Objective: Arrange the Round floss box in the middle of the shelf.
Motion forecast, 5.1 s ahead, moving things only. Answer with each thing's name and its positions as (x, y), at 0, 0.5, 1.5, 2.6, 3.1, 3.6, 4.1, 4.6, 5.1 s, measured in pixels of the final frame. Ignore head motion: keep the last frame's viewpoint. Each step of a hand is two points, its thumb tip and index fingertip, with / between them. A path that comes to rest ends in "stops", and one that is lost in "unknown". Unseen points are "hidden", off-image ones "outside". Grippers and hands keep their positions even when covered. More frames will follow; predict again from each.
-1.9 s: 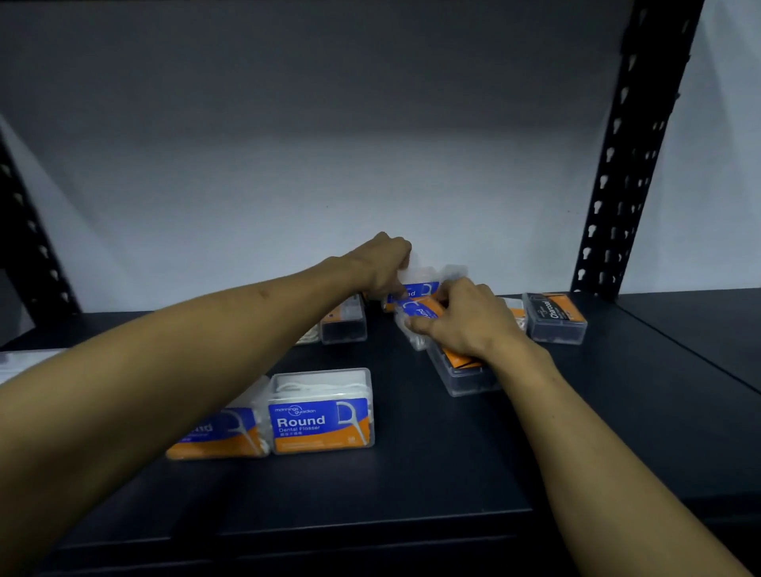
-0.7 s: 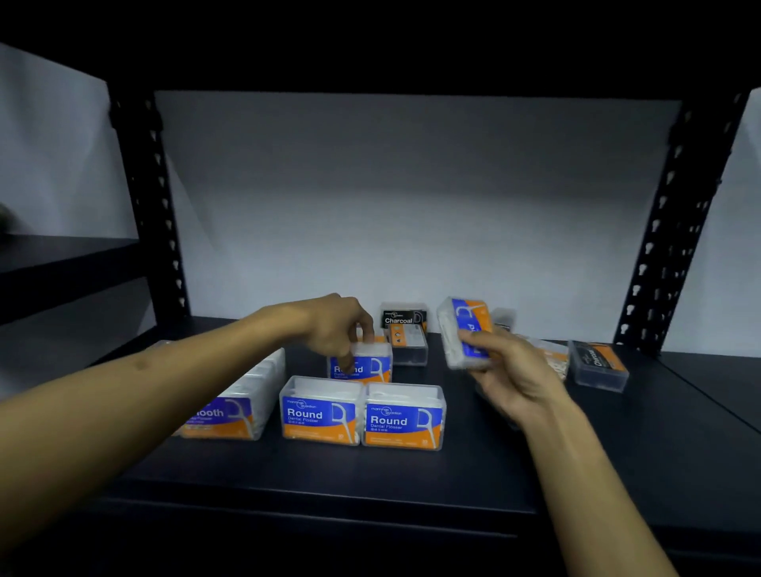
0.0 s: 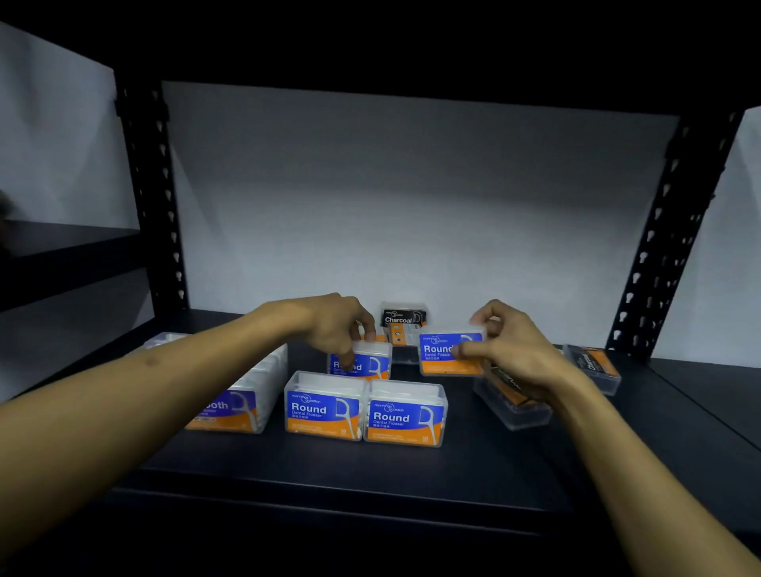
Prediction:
Round floss box, blue and orange label: (360, 362) (352, 366) (331, 378) (354, 378) (357, 376) (342, 378) stops
Round floss box, blue and orange label: (452, 352) (428, 370) (407, 376) stops
Round floss box, blue and orange label: (367, 343) (367, 343) (367, 343) (367, 343) (367, 343) (367, 343) (357, 345) (373, 350) (385, 348)
Round floss box, blue and orange label: (541, 360) (541, 360) (541, 360) (541, 360) (541, 360) (536, 359) (532, 358) (534, 369) (546, 343)
left hand: (355, 366)/(371, 338) (360, 347)/(366, 340) (364, 358)/(348, 369) (360, 371)/(346, 367) (360, 370)/(351, 370) (384, 330)/(372, 322) (379, 358)/(377, 325) (392, 361)/(398, 332) (412, 333)/(401, 342)
right hand: (453, 352)/(468, 330) (427, 365)/(418, 353) (390, 422)/(396, 357) (385, 435)/(396, 372) (383, 433)/(397, 368) (473, 350)/(481, 329) (553, 380)/(547, 348) (537, 387)/(546, 366) (545, 352)/(551, 333)

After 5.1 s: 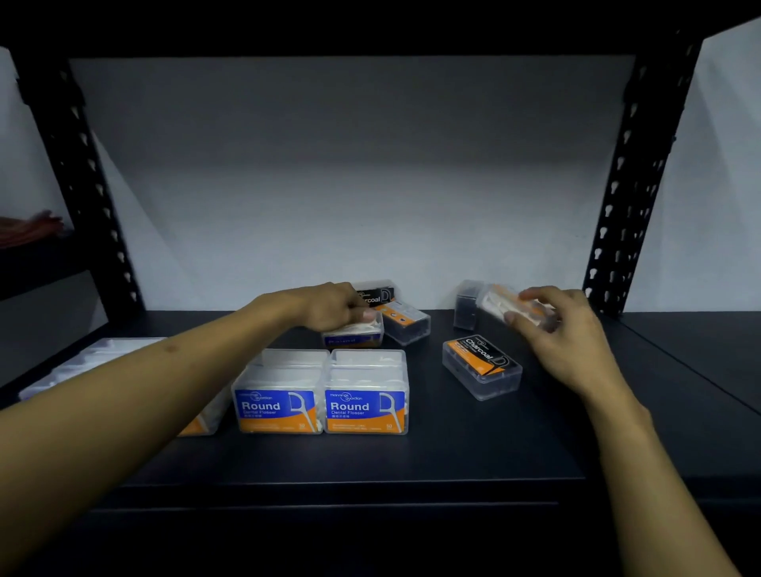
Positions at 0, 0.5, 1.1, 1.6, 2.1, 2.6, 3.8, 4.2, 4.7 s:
Round floss box, blue and orange label: (353, 331) (340, 331) (307, 341) (296, 347) (294, 356) (308, 360) hidden hidden (310, 347)
Round floss box, blue and orange label: (514, 308) (470, 288) (425, 306) (401, 324) (401, 337) (387, 342) (366, 343) stops
left hand: (374, 312)/(366, 323) (373, 324)/(376, 318) (335, 311)/(339, 316) (318, 329)/(321, 334) (321, 333)/(321, 340) (335, 330)/(330, 340) (325, 332)/(327, 345) (312, 311)/(319, 316) (302, 347)/(298, 337)
right hand: (510, 317)/(516, 297) (489, 272)/(464, 287) (420, 304)/(425, 291) (400, 310)/(403, 305) (396, 325)/(396, 324) (382, 338)/(379, 337) (350, 403)/(353, 339) (351, 369)/(364, 309) (364, 319)/(370, 318)

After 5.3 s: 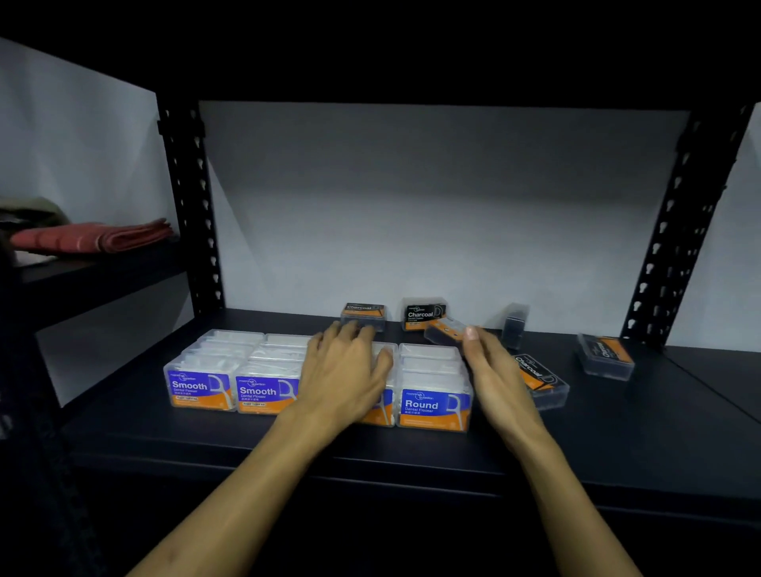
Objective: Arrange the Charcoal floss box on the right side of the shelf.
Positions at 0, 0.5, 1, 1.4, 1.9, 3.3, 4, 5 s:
Charcoal floss box, black and orange label: (537, 379) (535, 380) (535, 375) (603, 404) (629, 415) (620, 410) (620, 409) (605, 416)
Charcoal floss box, black and orange label: (446, 331) (476, 341) (483, 348) (564, 371) (585, 392) (568, 366) (542, 405) (535, 411)
left hand: (387, 345)/(374, 336) (464, 331)/(457, 315) (478, 342)/(473, 327) (554, 364)/(548, 366) (552, 371)/(581, 375) (554, 355)/(539, 328) (534, 407)/(531, 377) (547, 388)/(557, 392)
right hand: (468, 327)/(454, 325) (525, 392)/(545, 365) (526, 385)/(530, 362) (599, 418)/(593, 385) (615, 426)/(624, 392) (607, 413)/(624, 373) (614, 425)/(614, 384) (611, 434)/(600, 391)

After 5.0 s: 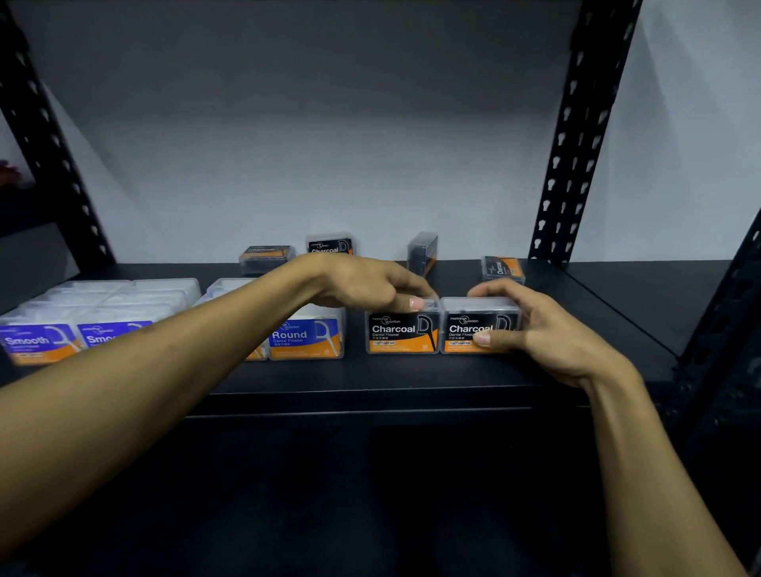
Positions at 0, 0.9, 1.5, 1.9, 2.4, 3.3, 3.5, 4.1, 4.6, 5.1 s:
Charcoal floss box, black and orange label: (422, 253) (422, 253) (423, 252) (422, 258) (402, 282) (399, 289) (401, 289) (397, 293) (398, 298) (413, 299)
Charcoal floss box, black and orange label: (503, 270) (503, 270) (503, 270) (501, 270) (504, 281) (538, 313) (531, 307) (527, 285) (511, 294) (508, 296)
left hand: (418, 305)/(434, 309) (418, 305)/(435, 309) (430, 246)/(410, 227) (431, 251)/(435, 238) (387, 281)/(427, 257) (405, 271)/(425, 265) (407, 271)/(426, 261) (402, 278)/(403, 276) (402, 284)/(409, 287) (457, 278)/(432, 289)
right hand: (477, 341)/(469, 302) (472, 348)/(470, 287) (515, 287)/(538, 263) (497, 284)/(506, 260) (499, 280)/(508, 274) (493, 281)/(516, 288) (507, 291)/(510, 303) (520, 280)/(523, 270) (503, 293)/(500, 277) (511, 268)/(495, 276)

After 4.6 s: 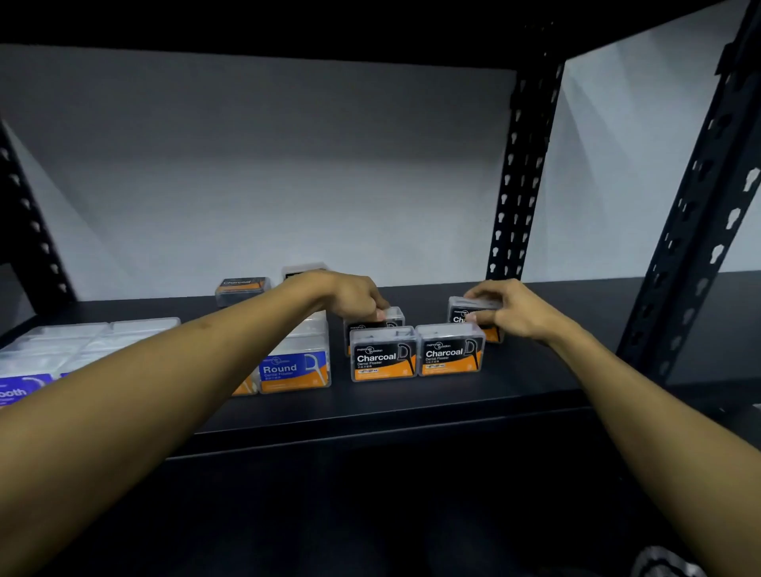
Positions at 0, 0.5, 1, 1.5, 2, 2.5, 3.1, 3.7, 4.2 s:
Charcoal floss box, black and orange label: (375, 325) (388, 325) (402, 325) hidden hidden hidden (395, 327) (395, 327) (402, 330)
Charcoal floss box, black and orange label: (474, 318) (472, 319) (441, 319) (438, 324) (434, 326) (433, 326) (436, 322) (436, 322) (444, 324)
left hand: (381, 314)/(385, 315) (431, 310)/(407, 318) (406, 316)/(390, 328) (408, 314)/(392, 327) (412, 316)/(396, 330) (409, 316)/(397, 325) (406, 305)/(386, 289) (278, 269)/(276, 262) (398, 365)/(393, 318)
right hand: (468, 318)/(465, 304) (474, 296)/(460, 302) (440, 301)/(431, 312) (439, 294)/(446, 328) (433, 309)/(431, 308) (429, 313)/(431, 306) (457, 289)/(446, 286) (382, 333)/(387, 280) (435, 359)/(425, 304)

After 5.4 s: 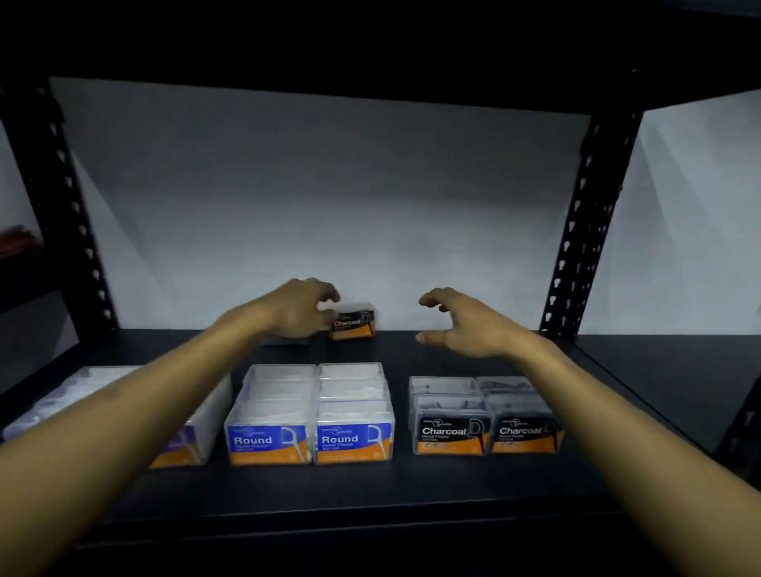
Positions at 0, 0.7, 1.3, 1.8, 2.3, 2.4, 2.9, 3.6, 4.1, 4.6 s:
Charcoal floss box, black and orange label: (288, 338) (288, 331) (306, 322) (409, 320) (443, 350) (444, 357) (450, 364) (445, 369) (457, 371) (455, 371)
Charcoal floss box, black and orange label: (352, 322) (348, 320) (380, 327) (510, 321) (553, 329) (558, 334) (553, 353) (550, 357) (534, 363) (505, 367)
left hand: (337, 313)/(339, 297) (292, 333)/(278, 317) (314, 317)/(309, 308) (403, 318)/(406, 302) (442, 348)/(446, 328) (444, 360)/(449, 341) (446, 368)/(454, 354) (451, 368)/(452, 366) (493, 413)/(456, 366) (484, 407)/(455, 364)
right hand: (417, 335)/(419, 296) (355, 318)/(349, 300) (388, 323)/(384, 304) (520, 326)/(512, 298) (563, 332)/(565, 306) (568, 338)/(571, 311) (562, 357)/(563, 330) (561, 360)/(559, 332) (542, 362)/(532, 336) (522, 360)/(504, 356)

